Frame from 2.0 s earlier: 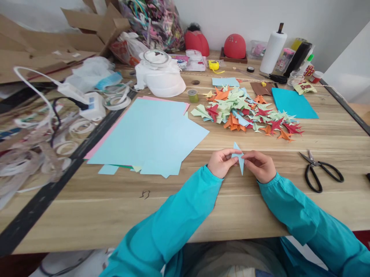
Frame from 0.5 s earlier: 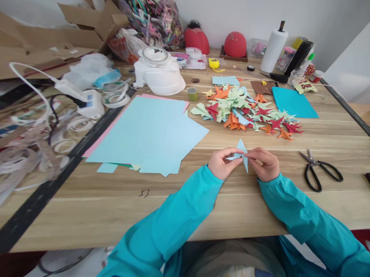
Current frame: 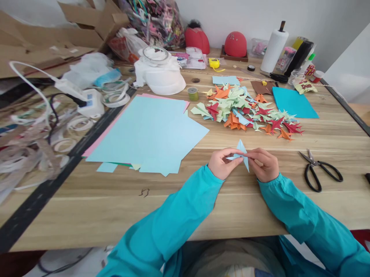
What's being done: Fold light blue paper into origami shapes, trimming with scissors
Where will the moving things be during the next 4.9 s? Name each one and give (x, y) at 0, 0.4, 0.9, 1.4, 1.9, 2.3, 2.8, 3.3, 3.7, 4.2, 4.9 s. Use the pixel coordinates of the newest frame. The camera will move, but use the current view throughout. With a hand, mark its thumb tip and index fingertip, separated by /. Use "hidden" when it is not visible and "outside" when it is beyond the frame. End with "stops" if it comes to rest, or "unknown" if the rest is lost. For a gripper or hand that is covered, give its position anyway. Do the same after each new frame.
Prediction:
left hand: (245, 160)/(243, 154) (244, 159)/(243, 154) (244, 159)/(243, 156) (245, 160)/(239, 144) (247, 161)/(241, 149) (244, 156)/(239, 148) (244, 158)/(241, 150) (248, 167)/(244, 154) (249, 170)/(247, 157) (249, 164)/(247, 156) (244, 157)/(241, 151)
right hand: (249, 159)/(242, 157) (249, 160)/(242, 156) (248, 158)/(243, 157) (243, 161)/(245, 162) (244, 161)/(246, 162) (249, 156)/(243, 161) (244, 158)/(245, 162) (244, 159)/(245, 166) (243, 161)/(248, 169) (245, 158)/(247, 168) (239, 165)/(241, 168)

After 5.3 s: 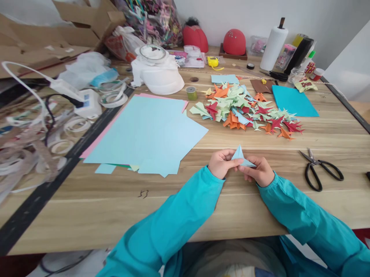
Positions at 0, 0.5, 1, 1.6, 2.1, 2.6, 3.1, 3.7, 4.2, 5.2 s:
light blue origami crane: (241, 158) (239, 151) (240, 151) (238, 151) (237, 152) (237, 152) (237, 154) (240, 153) (240, 154) (245, 147)
left hand: (246, 161)/(242, 157) (238, 151)/(231, 137) (244, 157)/(242, 151) (241, 158)/(240, 156) (242, 158)/(239, 157) (243, 158)/(239, 154) (245, 162)/(241, 157) (243, 157)/(241, 154) (244, 159)/(241, 156) (235, 149)/(237, 146)
right hand: (238, 169)/(239, 171) (244, 157)/(247, 154) (246, 157)/(249, 152) (247, 159)/(246, 157) (244, 158)/(244, 159) (247, 155)/(245, 161) (244, 158)/(244, 164) (240, 165)/(243, 163) (241, 166)/(242, 164) (245, 155)/(248, 157)

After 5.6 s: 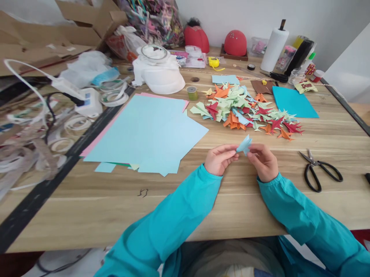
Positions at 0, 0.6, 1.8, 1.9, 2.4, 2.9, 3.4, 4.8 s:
light blue origami crane: (245, 146) (246, 152) (247, 158) (247, 159) (246, 160) stops
left hand: (238, 153)/(237, 147) (244, 159)/(241, 155) (246, 157)/(243, 159) (245, 156)/(243, 158) (245, 157)/(243, 159) (243, 157)/(243, 159) (243, 158)/(243, 158) (246, 161)/(243, 160)
right hand: (248, 155)/(248, 149) (246, 156)/(243, 153) (248, 153)/(247, 152) (249, 153)/(247, 152) (247, 155)/(246, 154) (247, 156)/(246, 154) (247, 156)/(245, 155) (245, 159)/(242, 156)

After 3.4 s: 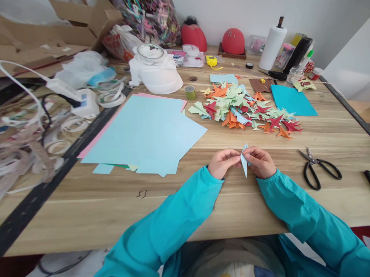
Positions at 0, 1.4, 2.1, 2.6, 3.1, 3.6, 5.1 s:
left hand: (242, 157)/(242, 157) (245, 160)/(241, 160) (244, 158)/(236, 155) (241, 160)/(233, 157) (243, 156)/(240, 156) stops
right hand: (245, 155)/(244, 154) (244, 158)/(241, 156) (244, 160)/(245, 139) (242, 162)/(242, 142) (243, 161)/(243, 143) (240, 160)/(240, 162) (242, 158)/(240, 163)

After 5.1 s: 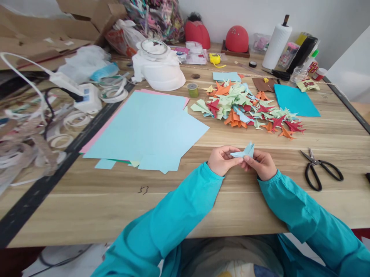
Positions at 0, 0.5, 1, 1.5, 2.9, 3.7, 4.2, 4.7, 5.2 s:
light blue origami crane: (246, 152) (247, 152) (249, 150) (245, 157) (248, 151) (246, 140) (242, 140) (242, 141) (245, 140)
left hand: (247, 161)/(241, 153) (249, 161)/(245, 159) (247, 158)/(245, 158) (248, 158)/(242, 160) (246, 152)/(244, 154) (243, 144)/(241, 140) (242, 144)/(240, 139) (244, 148)/(241, 141) (244, 146)/(241, 142)
right hand: (244, 157)/(242, 162) (244, 157)/(244, 162) (247, 154)/(246, 160) (240, 164)/(241, 168) (245, 157)/(247, 157) (249, 139)/(246, 137) (244, 145)/(242, 140) (243, 146)/(243, 144) (245, 146)/(246, 144)

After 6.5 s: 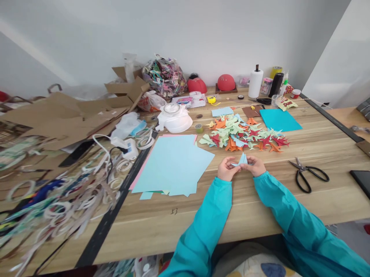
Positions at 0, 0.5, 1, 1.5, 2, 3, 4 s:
left hand: (242, 166)/(235, 159) (240, 164)/(238, 163) (238, 162)/(236, 164) (233, 158)/(234, 165) (244, 166)/(242, 167) (236, 160)/(239, 164) (240, 163)/(238, 161)

